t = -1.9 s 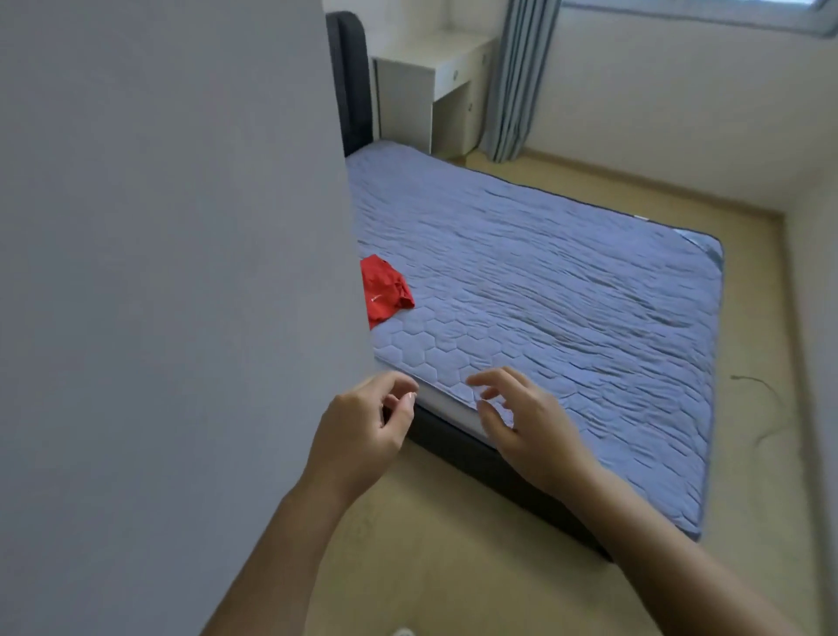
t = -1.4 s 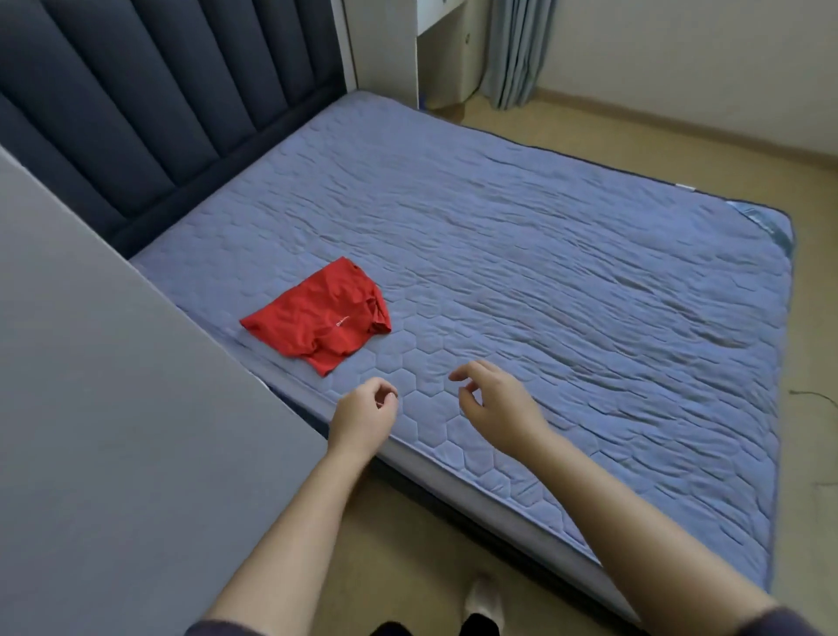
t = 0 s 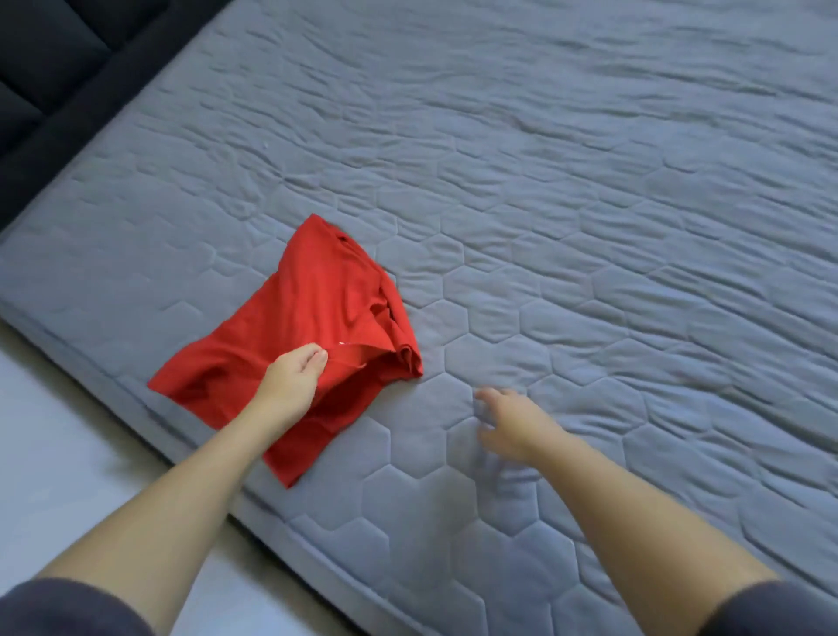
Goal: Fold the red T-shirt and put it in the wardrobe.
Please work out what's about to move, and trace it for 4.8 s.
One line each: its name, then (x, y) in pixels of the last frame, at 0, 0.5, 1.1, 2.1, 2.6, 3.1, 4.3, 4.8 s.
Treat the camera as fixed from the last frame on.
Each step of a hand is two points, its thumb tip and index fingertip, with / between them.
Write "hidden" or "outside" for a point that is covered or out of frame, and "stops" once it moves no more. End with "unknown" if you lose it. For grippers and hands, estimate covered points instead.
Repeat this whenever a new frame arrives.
red polo T-shirt: (309, 344) hidden hidden hidden hidden hidden outside outside

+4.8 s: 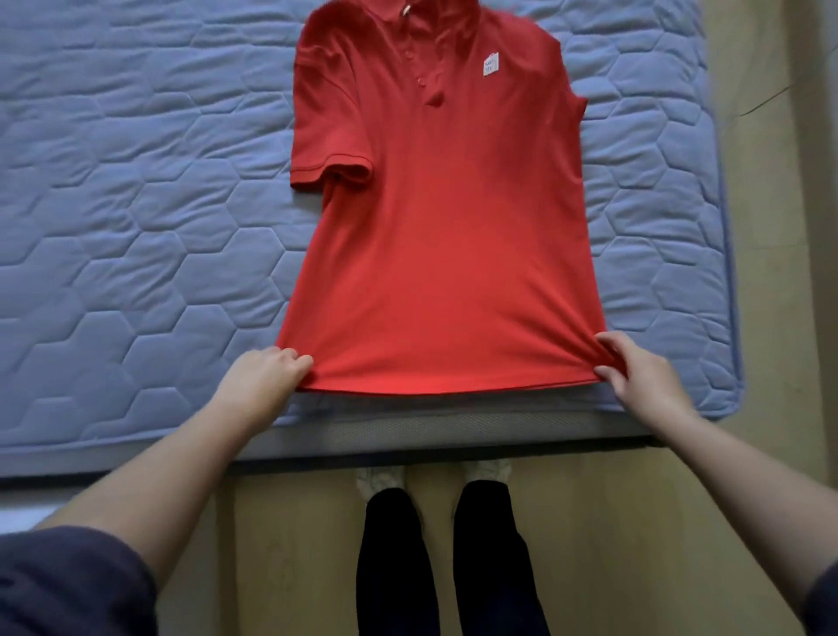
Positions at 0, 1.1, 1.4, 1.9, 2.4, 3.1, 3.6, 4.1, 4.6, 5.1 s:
red polo T-shirt: (445, 210) (436, 249) (426, 221) (414, 213) (399, 210) (366, 194) (404, 217) (432, 243) (426, 260) (418, 251)
left hand: (279, 375)/(300, 366) (246, 161)/(248, 160) (183, 129)/(183, 138) (225, 141)/(234, 147) (232, 157)/(213, 171) (228, 204)/(219, 213) (209, 190)/(229, 220) (302, 362)/(297, 379) (282, 410)/(283, 436) (285, 435)/(283, 453)
right hand: (598, 373)/(596, 342) (392, 224)/(386, 179) (322, 184)/(318, 138) (307, 180)/(310, 147) (268, 166)/(274, 128) (220, 90)/(224, 89) (287, 162)/(302, 129) (351, 280)/(339, 241) (351, 364)/(322, 339) (544, 376)/(557, 350)

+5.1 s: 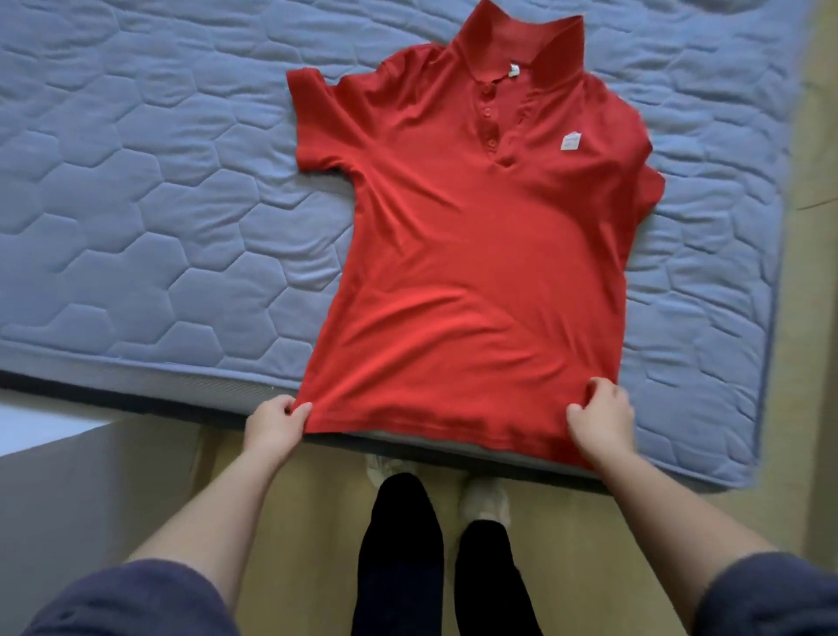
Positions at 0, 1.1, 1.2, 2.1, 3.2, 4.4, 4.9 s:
red polo T-shirt: (482, 256) (497, 250) (495, 248) (518, 222) (528, 226) (531, 229) (522, 230)
left hand: (307, 402)/(301, 420) (554, 296)/(543, 263) (556, 285)/(545, 250) (584, 240)/(550, 199) (646, 209)/(632, 169) (656, 231)/(672, 233) (663, 230)/(646, 199)
right hand: (575, 406)/(590, 385) (661, 211)/(644, 212) (648, 177)/(638, 179) (674, 153)/(685, 142) (686, 152)/(688, 158) (698, 159)/(708, 153) (681, 167)/(705, 164)

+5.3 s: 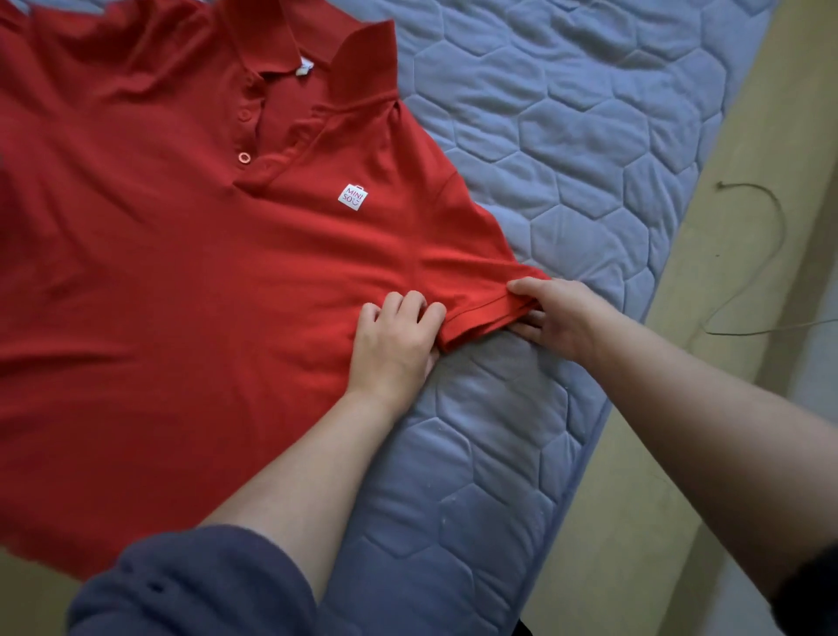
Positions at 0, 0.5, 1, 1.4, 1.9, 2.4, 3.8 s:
red polo T-shirt: (203, 295) (143, 315) (106, 327) (162, 302) (193, 258) (204, 262) (178, 279)
left hand: (426, 349)/(431, 316) (249, 383)/(264, 380) (70, 433)/(73, 444) (240, 243)/(225, 204) (267, 224)/(244, 222) (287, 203)/(283, 209) (104, 248)/(127, 187)
right hand: (501, 288)/(509, 281) (279, 259)/(289, 222) (271, 395)/(294, 318) (352, 221)/(355, 171) (429, 136)/(412, 140) (419, 134)/(454, 89) (229, 117)/(223, 155)

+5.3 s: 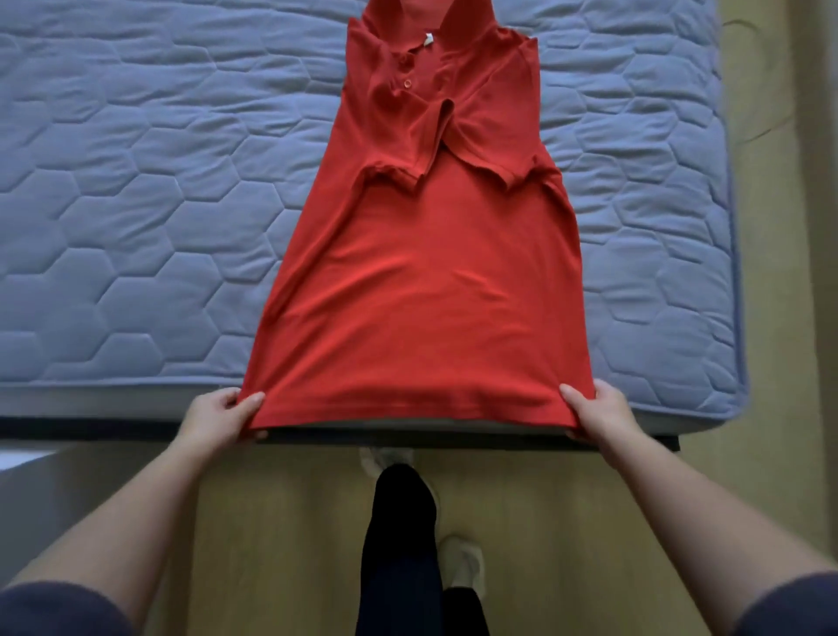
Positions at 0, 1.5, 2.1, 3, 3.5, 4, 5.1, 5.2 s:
red polo T-shirt: (439, 236) (434, 142) (436, 248) (432, 267) (422, 241) outside (439, 261) (439, 264)
left hand: (262, 398)/(262, 405) (375, 227)/(401, 183) (349, 321)/(375, 285) (411, 324)/(410, 330) (388, 318)/(390, 314) outside (404, 250)/(402, 206) (400, 255)/(393, 215)
right hand: (560, 386)/(564, 392) (516, 228)/(501, 182) (512, 348)/(493, 316) (438, 188)/(461, 174) (458, 149)/(461, 148) outside (439, 251)/(443, 202) (431, 263)/(435, 219)

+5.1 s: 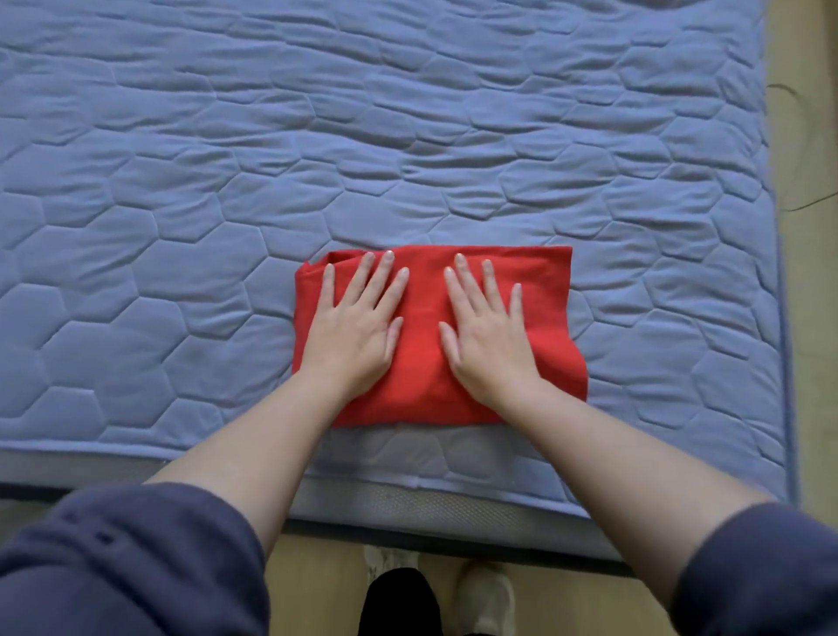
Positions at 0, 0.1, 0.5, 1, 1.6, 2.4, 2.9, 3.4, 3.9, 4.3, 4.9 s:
red polo T-shirt: (439, 336) (440, 335) (438, 338) (446, 337) (371, 342) hidden hidden hidden hidden hidden hidden
left hand: (399, 319)/(401, 268) (395, 320)/(391, 274) (412, 306)/(406, 236) (447, 280)/(426, 280) outside unknown
right hand: (440, 325)/(449, 269) (430, 333)/(440, 282) (492, 344)/(520, 302) (496, 388)/(482, 394) (748, 353)/(765, 263) unknown

